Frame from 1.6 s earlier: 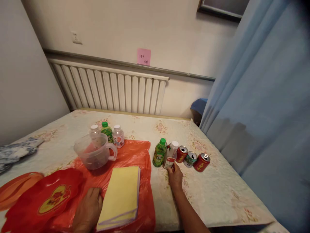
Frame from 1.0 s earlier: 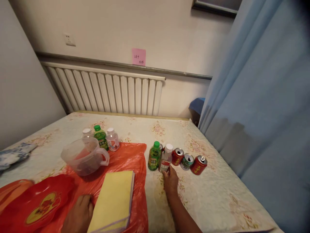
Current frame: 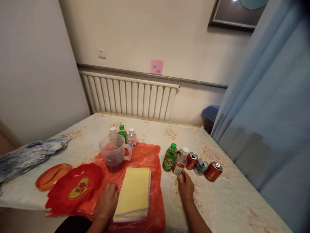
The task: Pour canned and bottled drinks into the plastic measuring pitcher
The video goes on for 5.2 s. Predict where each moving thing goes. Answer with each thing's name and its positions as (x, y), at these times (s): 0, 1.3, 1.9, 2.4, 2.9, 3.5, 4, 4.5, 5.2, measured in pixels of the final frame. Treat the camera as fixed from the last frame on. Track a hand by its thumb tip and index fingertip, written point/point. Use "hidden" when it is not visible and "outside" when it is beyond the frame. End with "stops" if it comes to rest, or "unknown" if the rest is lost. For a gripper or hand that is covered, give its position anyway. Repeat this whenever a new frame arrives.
clear bottle with grapefruit label: (132, 139) (132, 139) (132, 139) (135, 145) (145, 169) (146, 198) (147, 199) (149, 204) (149, 207)
white bottle cap: (132, 130) (132, 130) (132, 130) (143, 144) (161, 166) (172, 191) (173, 191) (172, 192) (171, 194)
right hand: (180, 176)/(182, 170) (169, 182)/(169, 177) (129, 136)/(130, 127) (135, 141)/(133, 138) (159, 167)/(157, 161) (170, 193)/(168, 182) (172, 193)/(170, 180) (174, 190)/(170, 182) (173, 192)/(169, 184)

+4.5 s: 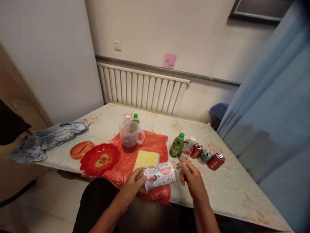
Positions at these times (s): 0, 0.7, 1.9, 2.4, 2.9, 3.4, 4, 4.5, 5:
clear bottle with grapefruit label: (159, 175) (159, 179) (158, 190) (157, 192) (156, 194) (144, 192) (141, 184) (143, 186) (136, 184)
white bottle cap: (180, 166) (179, 167) (172, 170) (172, 171) (173, 166) (161, 162) (151, 159) stops
right hand: (183, 163)/(178, 160) (181, 164)/(178, 161) (172, 171)/(168, 164) (172, 172)/(168, 164) (174, 166)/(172, 161) unknown

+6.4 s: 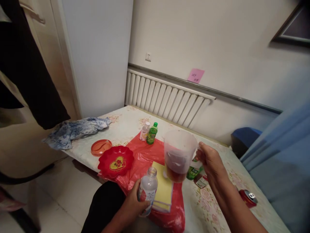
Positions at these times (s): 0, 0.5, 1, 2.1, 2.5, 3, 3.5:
clear bottle with grapefruit label: (148, 192) (162, 195) (166, 197) (168, 200) stops
translucent plastic measuring pitcher: (179, 155) (210, 196) (216, 204) (219, 206) stops
left hand: (147, 203)/(147, 180) (159, 211)/(159, 185) (159, 212)/(162, 185) (160, 215)/(163, 188) stops
right hand: (199, 143)/(201, 154) (228, 174)/(238, 192) (228, 181)/(244, 196) (224, 183)/(243, 198) (223, 184)/(240, 198) stops

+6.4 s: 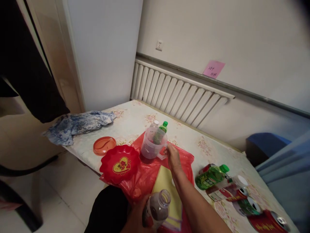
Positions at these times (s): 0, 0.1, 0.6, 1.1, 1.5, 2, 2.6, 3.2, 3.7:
clear bottle with grapefruit label: (156, 209) (157, 210) (161, 210) (178, 221) outside outside outside outside outside
white bottle cap: (176, 182) (176, 182) (175, 182) (200, 203) (233, 232) outside outside outside outside
left hand: (156, 229)/(156, 196) (157, 229)/(156, 197) (160, 231)/(158, 197) outside/(176, 206) outside/(195, 223) outside outside outside outside
right hand: (169, 144)/(166, 151) (172, 146)/(169, 149) (175, 186)/(173, 179) (201, 210)/(194, 195) outside/(229, 220) outside outside outside/(231, 220) outside/(224, 215)

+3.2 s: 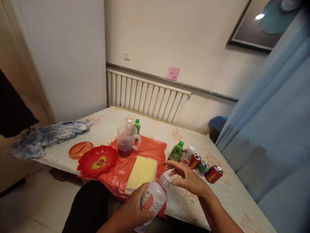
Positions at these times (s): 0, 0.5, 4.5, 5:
clear bottle with grapefruit label: (152, 201) (152, 201) (194, 165) (194, 165)
white bottle cap: (166, 178) (166, 176) (200, 155) (200, 156)
right hand: (171, 183)/(164, 164) (168, 183)/(162, 164) (190, 171)/(195, 167) (190, 171)/(195, 167)

